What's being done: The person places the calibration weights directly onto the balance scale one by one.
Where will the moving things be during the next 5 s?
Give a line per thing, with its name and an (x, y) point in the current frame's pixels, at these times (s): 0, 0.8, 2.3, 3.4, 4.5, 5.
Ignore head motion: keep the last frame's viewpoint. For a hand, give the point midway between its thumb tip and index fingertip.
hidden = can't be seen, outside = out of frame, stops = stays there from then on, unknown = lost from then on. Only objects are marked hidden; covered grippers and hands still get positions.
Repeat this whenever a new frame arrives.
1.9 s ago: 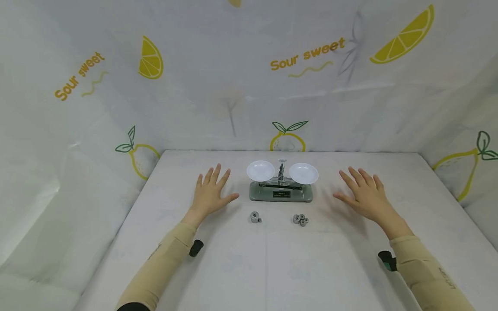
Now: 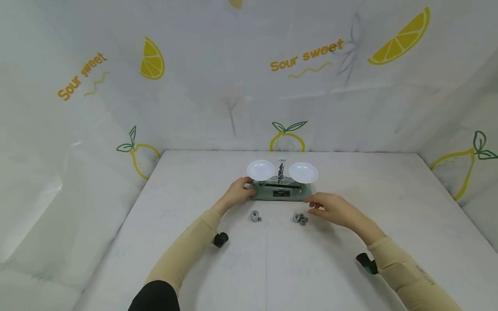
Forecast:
medium silver calibration weight: (301, 216) (301, 216) (302, 214) (304, 205) (305, 176) (300, 169)
right hand: (314, 209) (312, 218) (309, 216) (311, 208) (312, 179) (308, 171)

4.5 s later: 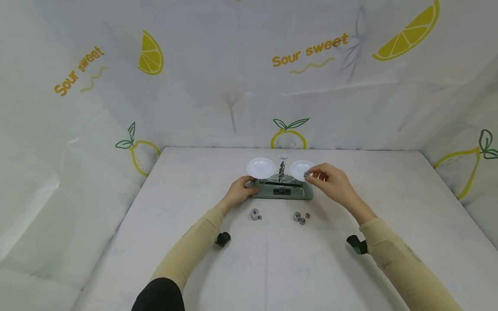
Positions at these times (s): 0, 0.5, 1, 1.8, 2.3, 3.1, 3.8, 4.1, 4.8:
medium silver calibration weight: (307, 175) (302, 168) (298, 170) stops
right hand: (313, 177) (309, 170) (304, 171) (305, 170) (312, 173) (310, 205) (309, 221) stops

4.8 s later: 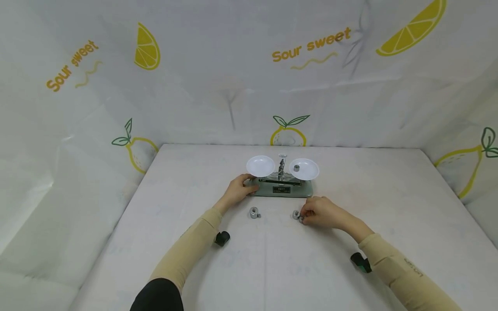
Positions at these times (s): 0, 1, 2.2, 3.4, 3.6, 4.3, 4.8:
medium silver calibration weight: (301, 219) (301, 215) (304, 198) (304, 170) stops
right hand: (309, 221) (310, 216) (311, 201) (312, 172) (312, 171) (312, 170) (314, 180)

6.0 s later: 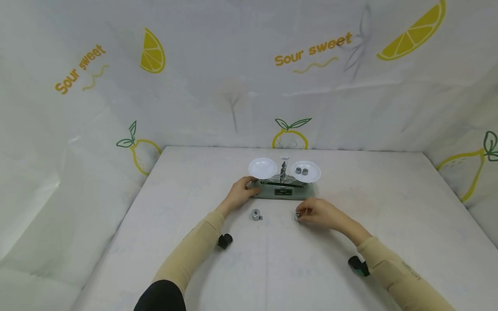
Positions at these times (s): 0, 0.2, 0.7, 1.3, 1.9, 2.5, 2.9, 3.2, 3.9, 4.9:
larger silver calibration weight: (297, 217) (297, 216) (297, 217) (300, 212) (311, 185) (314, 167) stops
right hand: (305, 217) (305, 218) (304, 221) (306, 214) (318, 187) (322, 168) (319, 169) (318, 168) (321, 165) (313, 209)

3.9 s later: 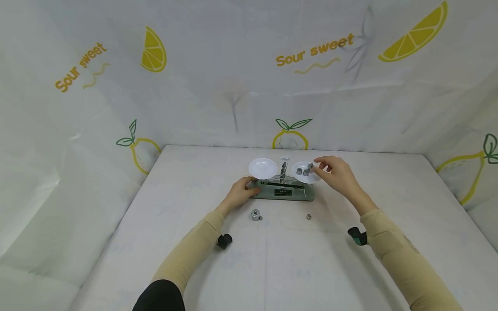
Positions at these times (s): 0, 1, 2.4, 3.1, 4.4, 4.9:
small silver calibration weight: (309, 216) (309, 216) (308, 213) (317, 179) (311, 173) (311, 174)
right hand: (321, 166) (313, 210) (315, 212) (326, 180) (320, 175) (329, 166)

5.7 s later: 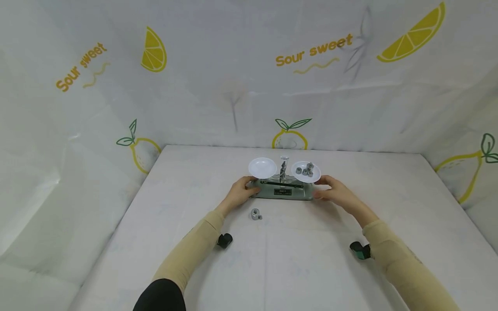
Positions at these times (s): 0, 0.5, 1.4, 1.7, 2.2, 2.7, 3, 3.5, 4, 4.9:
largest silver calibration weight: (255, 214) (255, 214) (255, 214) (255, 214) (255, 214) (255, 214) (254, 213) (255, 214) (255, 214) (252, 200)
left hand: (264, 184) (264, 184) (264, 184) (264, 184) (263, 185) (266, 202) (265, 211) (262, 215) (262, 216) (259, 202)

